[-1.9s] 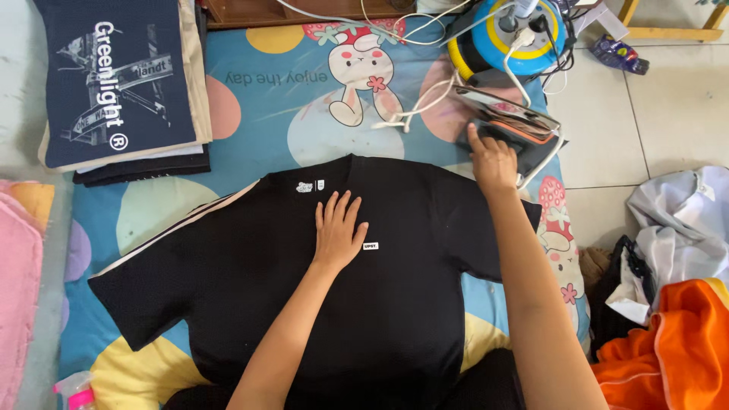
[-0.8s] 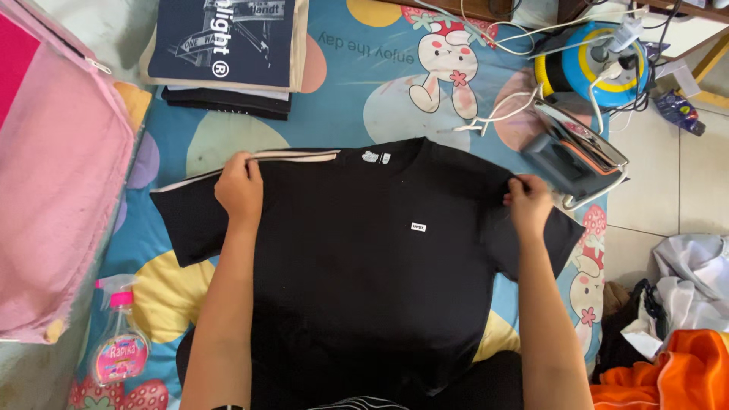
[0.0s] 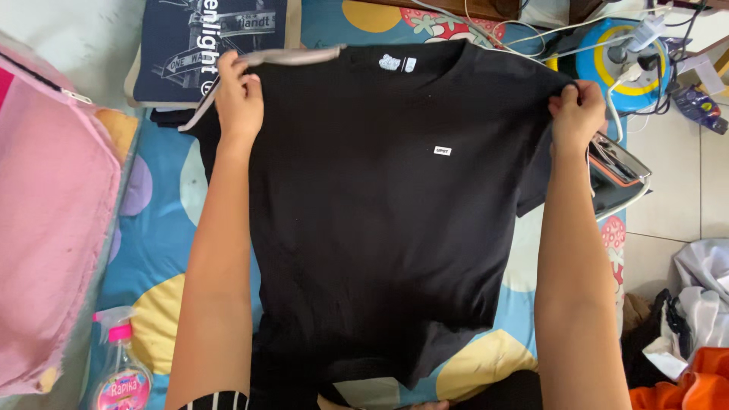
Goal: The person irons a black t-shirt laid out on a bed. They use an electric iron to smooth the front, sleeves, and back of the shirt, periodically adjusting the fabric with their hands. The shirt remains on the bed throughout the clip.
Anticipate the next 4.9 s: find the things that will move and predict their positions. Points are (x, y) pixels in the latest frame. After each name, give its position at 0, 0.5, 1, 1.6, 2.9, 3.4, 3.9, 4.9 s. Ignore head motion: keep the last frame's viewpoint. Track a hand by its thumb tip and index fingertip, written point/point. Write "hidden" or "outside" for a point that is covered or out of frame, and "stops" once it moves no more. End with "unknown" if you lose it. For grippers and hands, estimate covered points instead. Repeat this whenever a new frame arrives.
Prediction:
black t-shirt with white shoulder stripes: (387, 205) (376, 210) (379, 224) (377, 217) (387, 218) (383, 227) (381, 219) (375, 212)
left hand: (254, 73)/(234, 47) (237, 187)/(223, 180) (259, 191)/(257, 198) (259, 202)/(253, 210) (269, 304)/(260, 288) (272, 274)/(267, 268) (250, 269)/(249, 261) (250, 243)/(245, 248)
right hand: (569, 85)/(567, 85) (523, 180)/(528, 191) (537, 196)/(550, 199) (496, 216)/(507, 219) (509, 313)/(512, 296) (493, 316)/(498, 298) (525, 348)/(515, 340) (487, 292)/(501, 272)

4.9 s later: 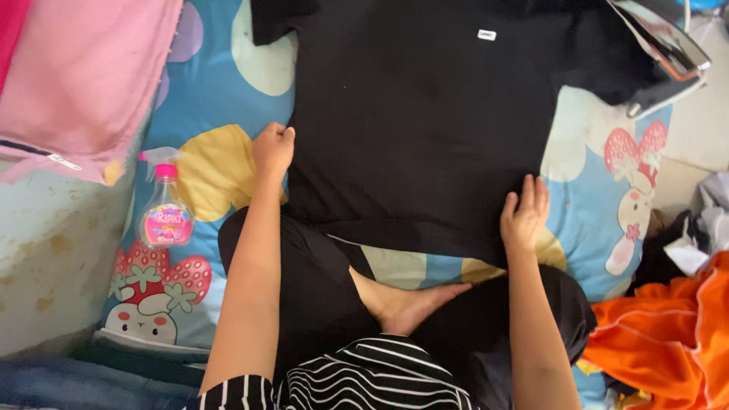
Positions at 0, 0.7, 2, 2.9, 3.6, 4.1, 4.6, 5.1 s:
electric iron with white cord: (667, 55) (667, 55) (667, 55) (667, 55) (667, 55) (645, 63) (646, 144) (681, 211)
left hand: (291, 127)/(285, 133) (297, 176)/(295, 181) (449, 168)/(450, 134) (483, 151)/(484, 122) (487, 151)/(489, 121) (485, 150)/(487, 121) (484, 160)/(488, 129) (470, 186)/(474, 154)
right hand: (512, 194)/(529, 176) (536, 212)/(539, 211) (484, 171)/(505, 145) (560, 111)/(570, 111) (573, 94)/(580, 79) (576, 111)/(581, 106) (575, 173)/(581, 168) (600, 218)/(617, 212)

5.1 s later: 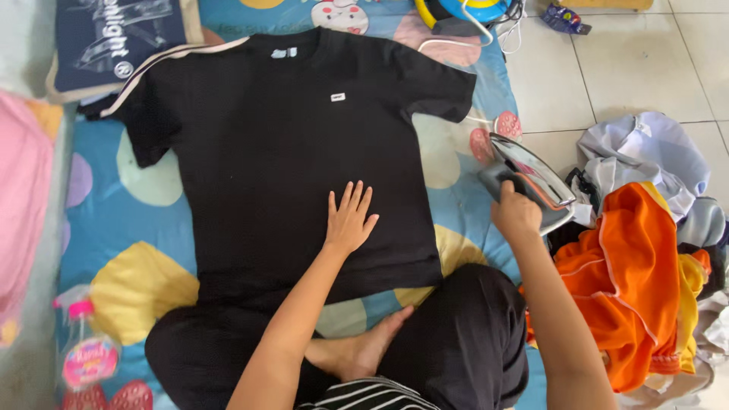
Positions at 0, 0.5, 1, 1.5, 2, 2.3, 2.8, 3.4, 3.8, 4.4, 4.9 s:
electric iron with white cord: (529, 182) (427, 226) (363, 218) (310, 168) (346, 133) (346, 181) (357, 126) (383, 178) (398, 128) (401, 138) (396, 159)
left hand: (376, 216)/(368, 188) (370, 236)/(357, 204) (352, 223)/(338, 196) (331, 191)/(307, 163) (329, 191)/(312, 163) (327, 190)/(311, 163) (324, 190)/(307, 164) (328, 190)/(313, 163) (333, 192)/(317, 166) stops
right hand: (496, 204)/(508, 194) (444, 209)/(450, 199) (390, 196)/(399, 180) (354, 162)/(365, 149) (377, 125)/(395, 115) (385, 179)/(400, 167) (387, 117)/(406, 107) (415, 175)/(435, 168) (417, 120)/(436, 115) (419, 135)/(438, 127) (420, 169)/(434, 159)

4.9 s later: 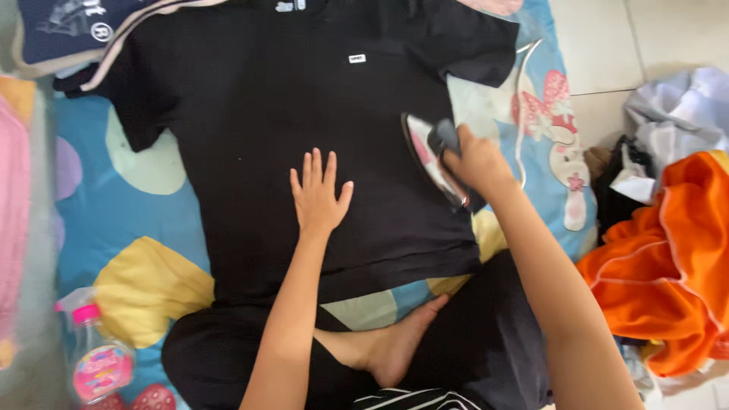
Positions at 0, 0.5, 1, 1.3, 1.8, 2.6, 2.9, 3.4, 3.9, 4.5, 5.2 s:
electric iron with white cord: (437, 159) (424, 117) (427, 175) (416, 141) (405, 151) (380, 124) (386, 182) (359, 111) (366, 174) (347, 124) (337, 148)
left hand: (349, 183)/(330, 153) (347, 184)/(329, 154) (345, 183)/(327, 152) (346, 182)/(326, 151) (347, 183)/(328, 152) (349, 184)/(329, 153) (350, 183)/(329, 152) (348, 182)/(326, 151) (343, 174)/(317, 146) (261, 197)/(236, 171) (257, 191)/(230, 170)
right hand: (447, 154)/(462, 141) (431, 101)/(449, 89) (434, 165)/(450, 152) (422, 127)/(442, 115) (415, 145)/(429, 130) (387, 110)/(402, 97) (394, 172)/(407, 160) (362, 94)/(378, 82) (374, 162)/(387, 151) (350, 111)/(363, 93) (334, 131)/(357, 115)

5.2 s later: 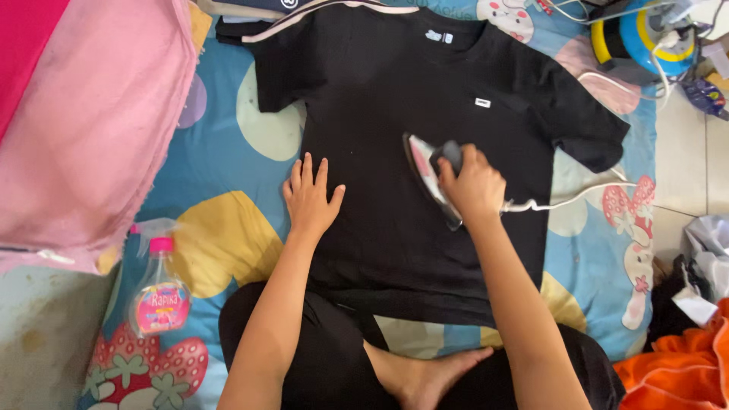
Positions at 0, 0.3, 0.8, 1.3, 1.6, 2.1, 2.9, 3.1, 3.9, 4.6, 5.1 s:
electric iron with white cord: (435, 177) (442, 135) (415, 198) (421, 127) (395, 170) (383, 151) (355, 154) (352, 183) (349, 201) (347, 202) (332, 213)
left hand: (340, 188)/(323, 161) (338, 182)/(321, 158) (315, 174)/(314, 155) (316, 176)/(306, 157) (314, 173)/(303, 154) (314, 172)/(302, 155) (323, 185)/(304, 165) (315, 196)/(298, 172) (306, 192)/(291, 180) (307, 216)/(300, 212) (302, 214)/(291, 208)
right hand: (441, 162)/(465, 155) (446, 110)/(470, 111) (415, 198)/(436, 182) (413, 101)/(444, 105) (392, 167)/(418, 155) (375, 132)/(406, 132) (345, 140)/(376, 130) (347, 180)/(375, 165) (347, 200)/(375, 186) (340, 193)/(368, 179) (331, 205)/(351, 192)

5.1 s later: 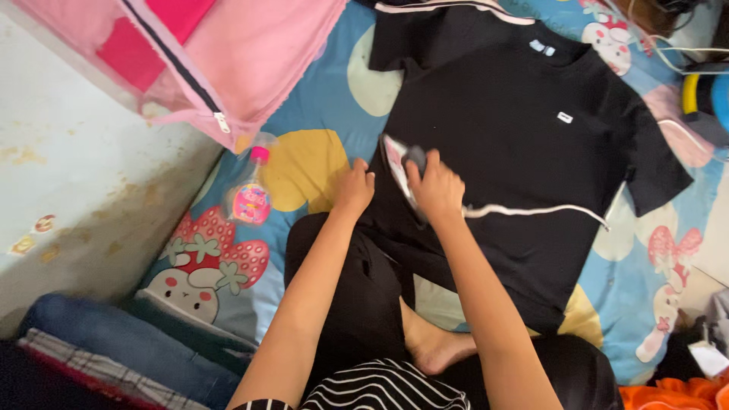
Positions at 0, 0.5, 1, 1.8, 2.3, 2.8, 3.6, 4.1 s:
electric iron with white cord: (407, 173) (408, 202) (387, 167) (376, 167) (403, 198) (399, 154) (388, 156) (388, 186)
left hand: (372, 172)/(364, 164) (364, 176)/(359, 164) (365, 178)/(358, 164) (351, 150)/(339, 124) (353, 147)/(343, 122) (359, 151)/(352, 126) stops
right hand: (409, 164)/(429, 161) (408, 195)/(426, 190) (386, 157)/(407, 149) (378, 169)/(399, 158) (403, 204)/(423, 196) (398, 147)/(421, 143) (388, 151)/(410, 145) (385, 189)/(407, 182)

